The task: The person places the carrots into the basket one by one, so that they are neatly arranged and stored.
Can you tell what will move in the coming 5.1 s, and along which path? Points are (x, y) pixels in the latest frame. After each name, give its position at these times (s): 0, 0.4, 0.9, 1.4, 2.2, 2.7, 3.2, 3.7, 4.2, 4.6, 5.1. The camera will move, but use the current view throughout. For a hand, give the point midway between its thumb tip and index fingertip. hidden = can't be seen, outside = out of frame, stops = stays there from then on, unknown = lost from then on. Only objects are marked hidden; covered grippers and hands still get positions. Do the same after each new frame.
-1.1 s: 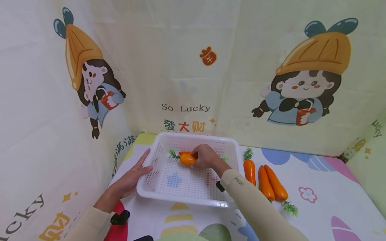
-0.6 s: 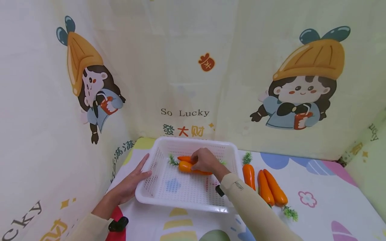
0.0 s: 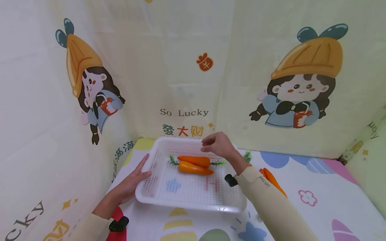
orange toy carrot: (274, 183) (274, 183) (274, 183) (274, 183) (275, 187) (277, 179) (274, 171) (265, 166) (255, 163) (245, 162) (232, 160)
right hand: (201, 147) (228, 142) (253, 153) (272, 171) (275, 185) (277, 177) (273, 170) (263, 165) (252, 164) (242, 161) (230, 159)

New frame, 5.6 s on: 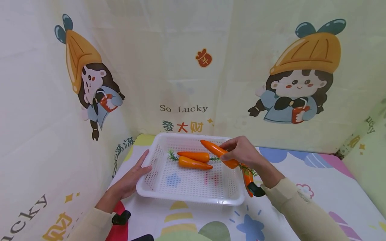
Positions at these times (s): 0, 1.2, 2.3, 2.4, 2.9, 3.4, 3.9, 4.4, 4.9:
orange toy carrot: (220, 154) (202, 155) (197, 157) (197, 157) (195, 159) (195, 161) (193, 163) (193, 165) (194, 167)
right hand: (219, 154) (202, 157) (198, 158) (197, 159) (195, 161) (194, 163) (194, 165) stops

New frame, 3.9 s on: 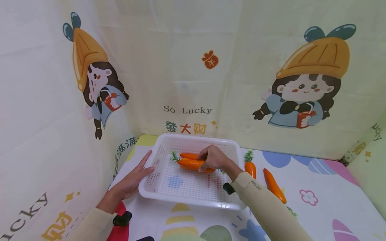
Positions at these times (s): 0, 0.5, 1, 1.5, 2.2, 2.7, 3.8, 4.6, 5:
orange toy carrot: (197, 165) (197, 167) (197, 169) (196, 171) (198, 175) stops
right hand: (197, 167) (197, 169) (197, 170) (196, 173) (197, 178) (204, 166) (259, 164) (273, 187) (273, 187)

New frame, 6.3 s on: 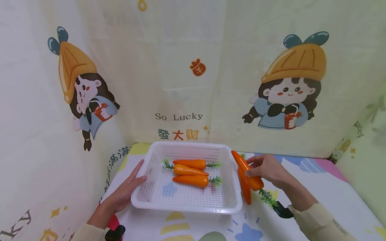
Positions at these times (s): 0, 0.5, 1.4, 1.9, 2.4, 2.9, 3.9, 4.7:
orange toy carrot: (249, 172) (238, 170) (218, 170) (208, 171) (202, 174) (195, 177) (192, 180) (192, 183)
right hand: (246, 171) (235, 169) (215, 169) (204, 173) (199, 175) (193, 178) (189, 181) (190, 186)

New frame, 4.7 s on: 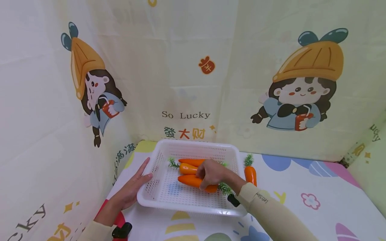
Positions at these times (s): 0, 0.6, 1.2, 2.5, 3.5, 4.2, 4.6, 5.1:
orange toy carrot: (198, 183) (198, 185) (197, 189) stops
orange toy carrot: (251, 178) (251, 178) (251, 178) (251, 178) (261, 189) (259, 187) (261, 187) (264, 186)
right hand: (196, 186) (196, 188) (196, 191) (227, 161) (255, 179) (255, 183) unknown

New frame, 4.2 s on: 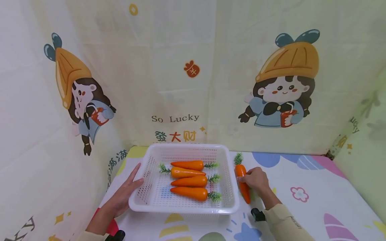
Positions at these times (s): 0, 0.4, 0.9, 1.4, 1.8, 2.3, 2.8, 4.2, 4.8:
orange toy carrot: (242, 183) (244, 182) (246, 180) (247, 177) (246, 173) (244, 170) (237, 169) (207, 175) (198, 178)

